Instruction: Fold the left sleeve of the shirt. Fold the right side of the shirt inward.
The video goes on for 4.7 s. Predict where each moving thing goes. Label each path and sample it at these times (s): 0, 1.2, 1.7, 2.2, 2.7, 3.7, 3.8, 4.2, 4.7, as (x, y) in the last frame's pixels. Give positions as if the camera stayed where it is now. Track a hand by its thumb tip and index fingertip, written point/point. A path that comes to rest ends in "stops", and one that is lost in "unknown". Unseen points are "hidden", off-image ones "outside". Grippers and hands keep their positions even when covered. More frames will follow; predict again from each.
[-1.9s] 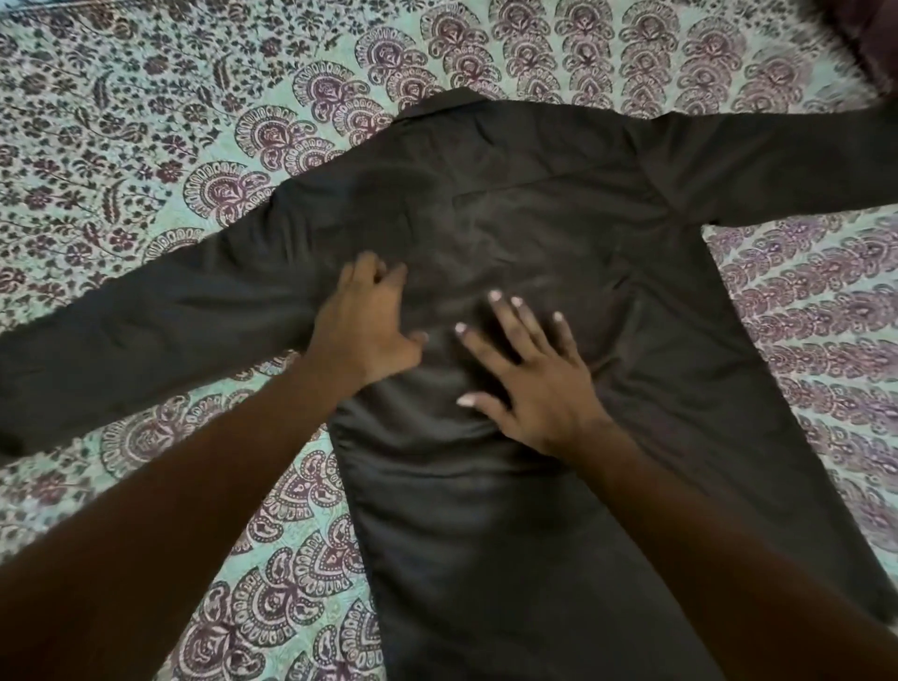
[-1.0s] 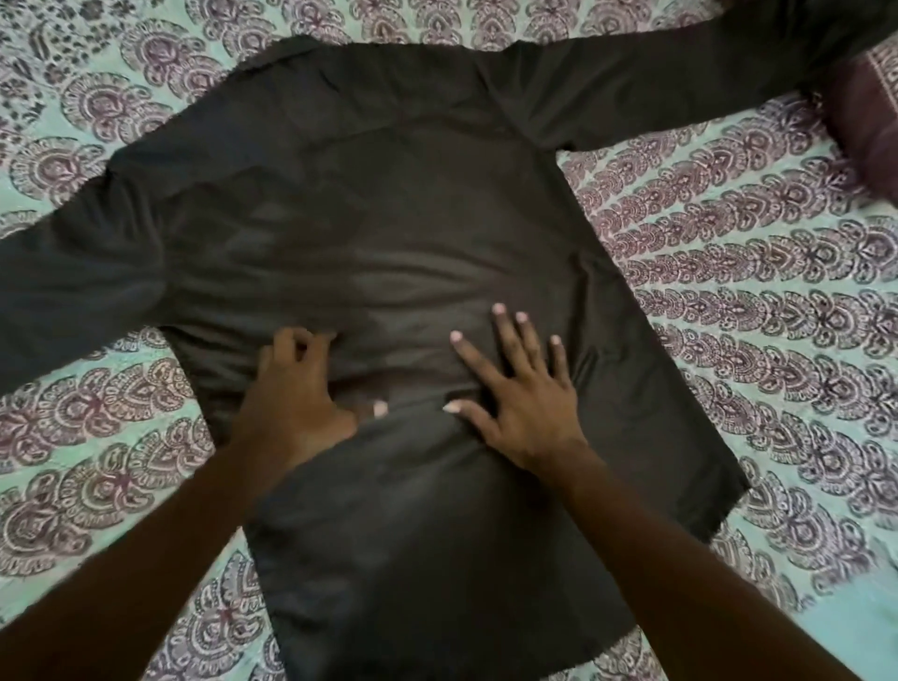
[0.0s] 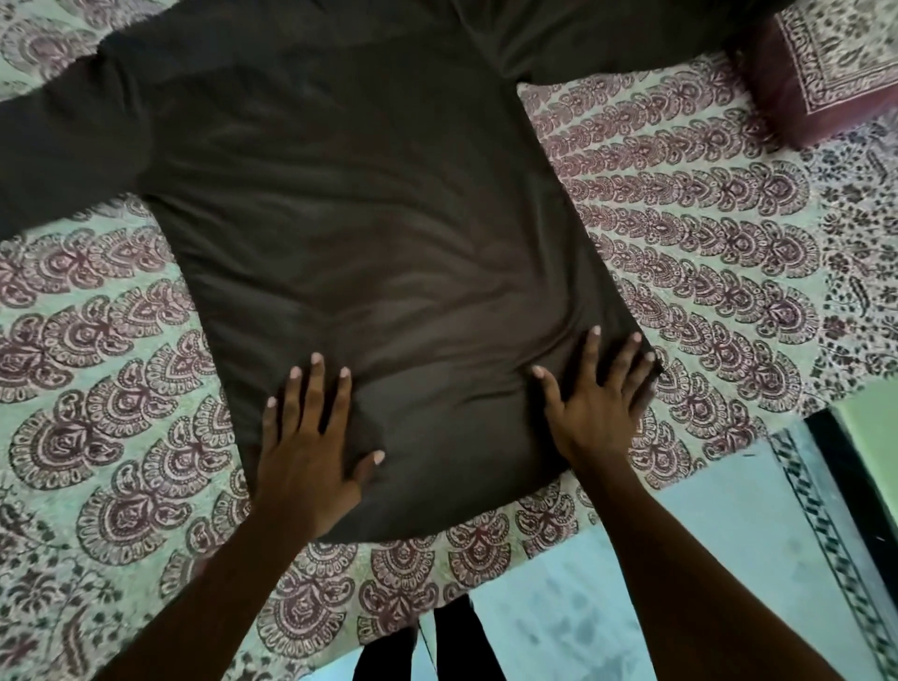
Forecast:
left hand: (384, 452)/(342, 374) (431, 427)/(354, 359) (416, 477)/(346, 427) (406, 492)/(313, 453) (392, 533)/(327, 477) (294, 531)/(276, 492) (280, 466)/(248, 421) (293, 524)/(247, 464) (235, 391)/(204, 320)
right hand: (544, 365)/(596, 329) (582, 376)/(622, 334) (545, 370)/(588, 317) (572, 376)/(624, 330) (553, 404)/(575, 343) (397, 553)/(356, 509) (366, 525)/(333, 481) (268, 413)/(239, 358) (197, 261)/(182, 200)

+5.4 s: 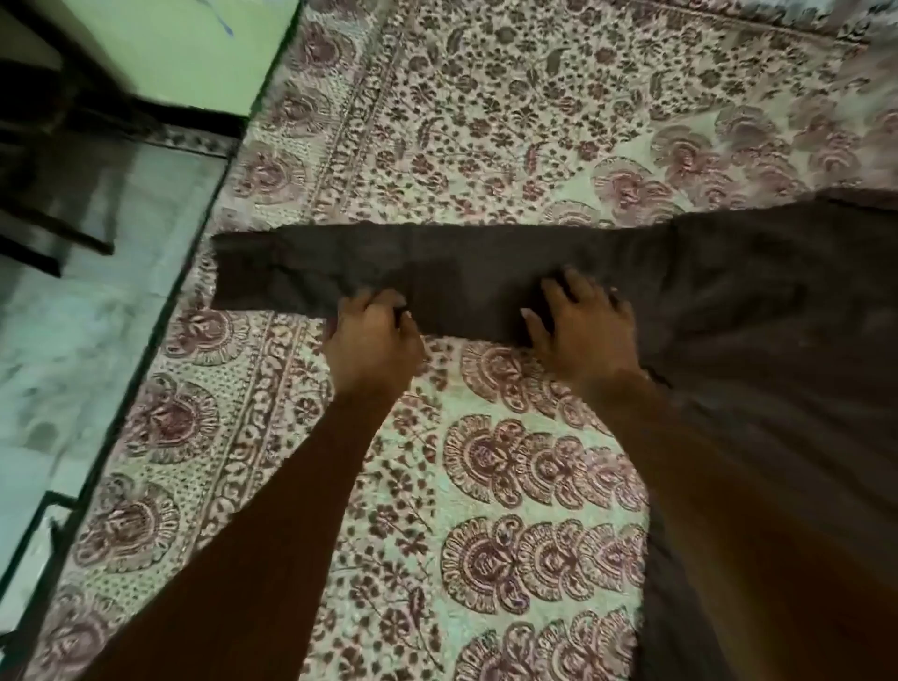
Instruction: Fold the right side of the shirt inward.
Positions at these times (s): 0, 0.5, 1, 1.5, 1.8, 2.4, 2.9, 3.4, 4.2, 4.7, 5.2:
dark brown long-sleeved shirt: (828, 477) (627, 336) (786, 370) outside outside (891, 489) (895, 496) outside outside outside outside
left hand: (402, 318)/(401, 305) (256, 281)/(213, 282) (537, 353)/(515, 273) (601, 335)/(601, 301) (789, 356)/(785, 300) outside outside/(894, 334) outside/(877, 327) (829, 401)/(824, 346) (732, 598)/(718, 536) outside/(699, 652)
right hand: (532, 309)/(555, 284) (392, 299)/(430, 263) (549, 251)/(539, 250) outside outside outside outside outside outside/(870, 335) (829, 407)/(809, 352) (757, 516)/(756, 475)

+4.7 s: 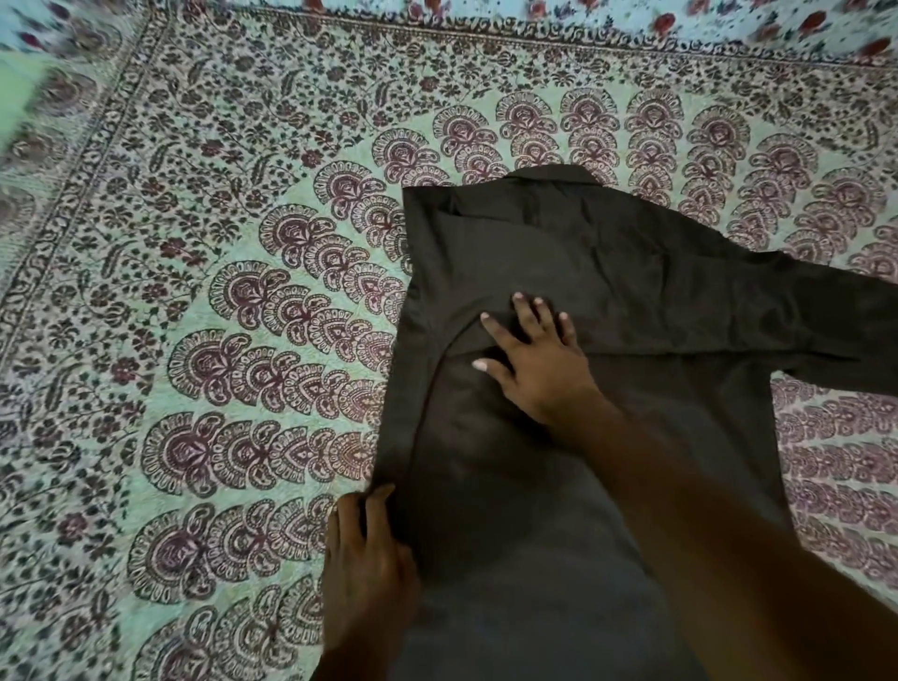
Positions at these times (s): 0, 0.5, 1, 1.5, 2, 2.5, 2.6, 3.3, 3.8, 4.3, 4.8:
dark brown long-sleeved shirt: (582, 442) (583, 475) (579, 537) (579, 547) (583, 536) (605, 505) (601, 498) (606, 478) (606, 478) (606, 478) (608, 459)
left hand: (395, 547)/(392, 492) (379, 670)/(361, 604) outside outside outside outside outside outside outside/(423, 606) (445, 632)/(436, 490) (454, 500)/(451, 407)
right hand: (478, 358)/(487, 312) (407, 466)/(436, 431) outside/(398, 645) outside/(384, 674) outside outside outside (466, 582)/(464, 497) (459, 508)/(462, 434) (447, 416)/(447, 372) (518, 278)/(524, 237)

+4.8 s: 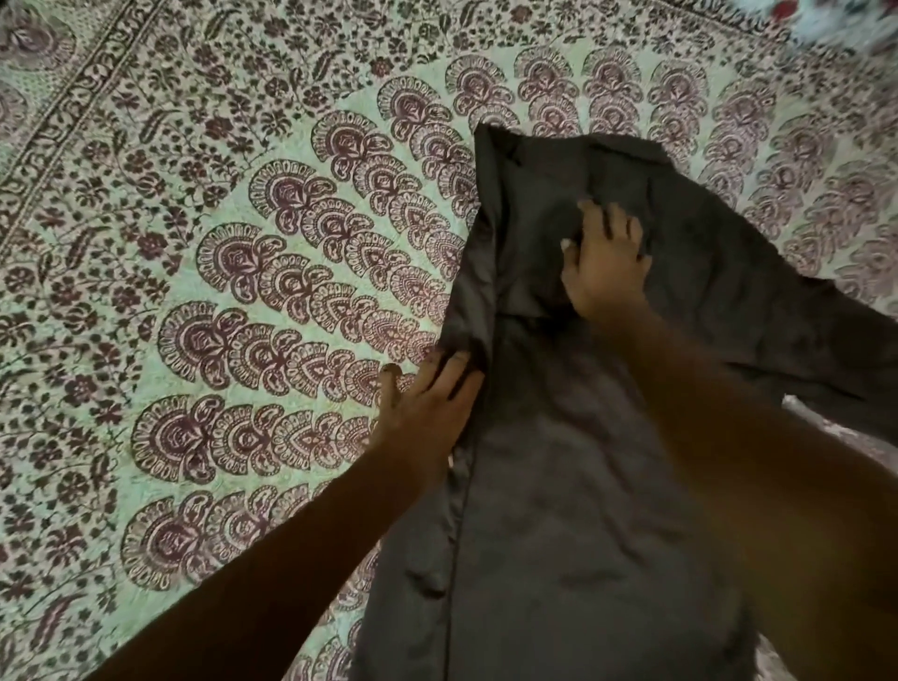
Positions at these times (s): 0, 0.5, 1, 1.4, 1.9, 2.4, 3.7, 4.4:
left hand: (457, 446)/(475, 359) (449, 440)/(472, 337) (450, 447)/(465, 331) (448, 470)/(456, 338) (462, 402)/(468, 336) (463, 467)/(464, 327) outside/(380, 659) outside/(400, 670)
right hand: (569, 246)/(585, 205) (637, 195)/(660, 193) (544, 263)/(544, 236) (479, 239)/(478, 192) (487, 177)/(508, 120) (481, 205)/(509, 159) (454, 605)/(439, 552) outside

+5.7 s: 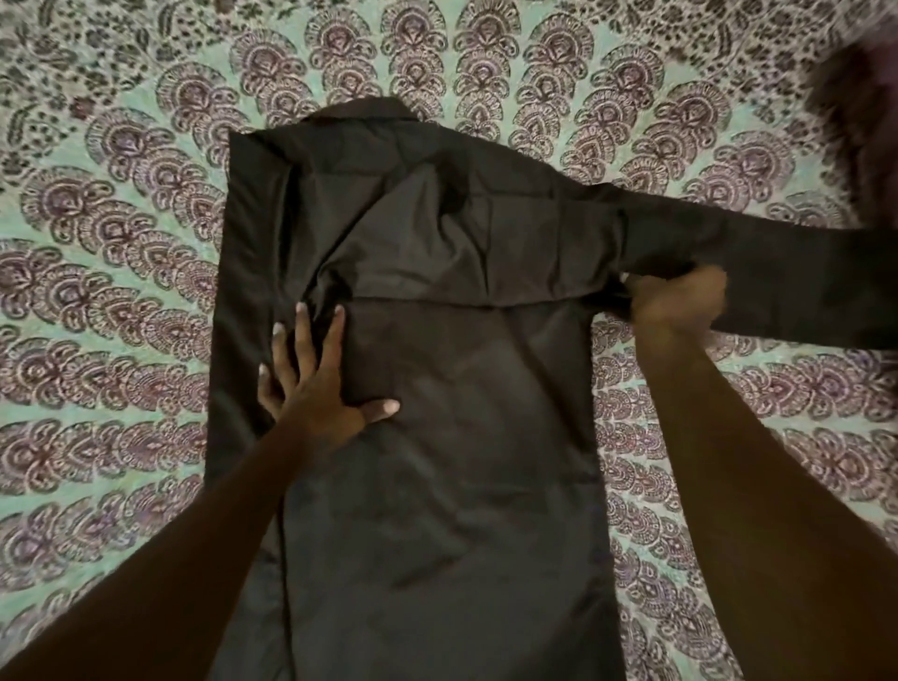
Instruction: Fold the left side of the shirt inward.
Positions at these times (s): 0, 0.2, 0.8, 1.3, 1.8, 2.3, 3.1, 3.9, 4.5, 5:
dark brown long-sleeved shirt: (414, 407) (413, 407) (426, 443) (415, 458) (439, 426) (440, 418) (445, 407) (442, 414) (447, 405) (439, 412)
left hand: (403, 404)/(338, 308) (402, 404)/(337, 309) (179, 432)/(217, 418) (160, 635)/(180, 568) outside/(221, 581) (242, 678)/(245, 576) (271, 495)/(262, 436) (238, 355)/(207, 331) (240, 375)/(229, 346) (222, 384)/(219, 340)
right hand: (627, 271)/(676, 270) (598, 263)/(614, 264) (244, 589)/(241, 571) outside outside outside (326, 474)/(363, 476) (222, 422)/(271, 402) (314, 386)/(298, 366) (304, 379)/(331, 349)

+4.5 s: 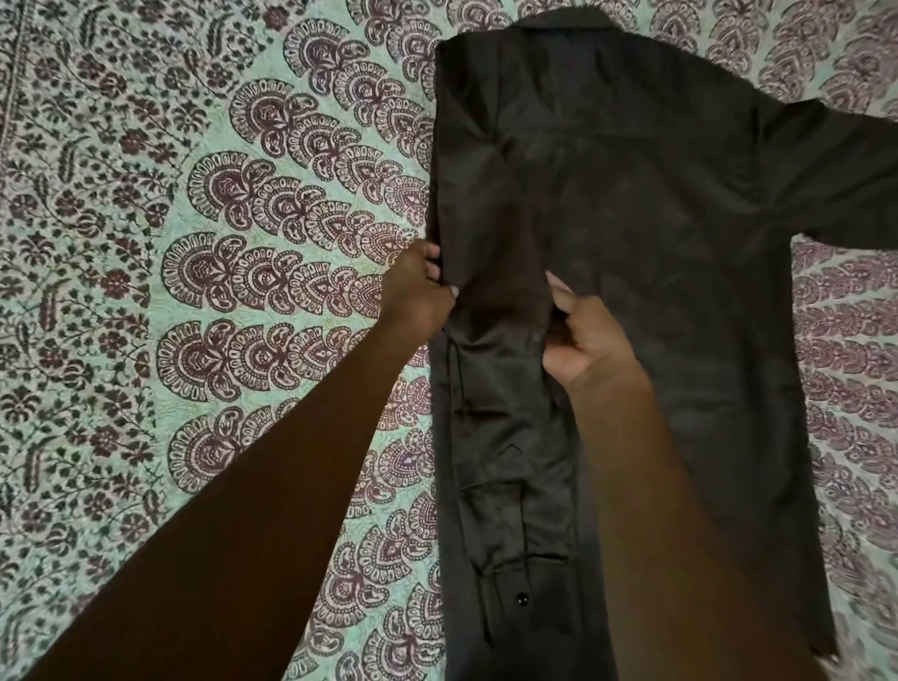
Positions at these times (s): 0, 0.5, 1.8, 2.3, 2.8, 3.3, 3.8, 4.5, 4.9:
left hand: (450, 288)/(442, 259) (448, 292)/(442, 251) (493, 75)/(448, 58) (465, 74)/(459, 60) (492, 124)/(476, 60) (521, 396)/(514, 296) (518, 536)/(516, 415) (524, 622)/(501, 502) (521, 621)/(487, 496)
right hand: (544, 293)/(527, 274) (547, 283)/(574, 254) (579, 263)/(591, 255) (584, 283)/(588, 270) (600, 284)/(599, 269) (583, 352)/(582, 316) (553, 495)/(561, 444) (543, 599)/(536, 525) (552, 481)/(544, 407)

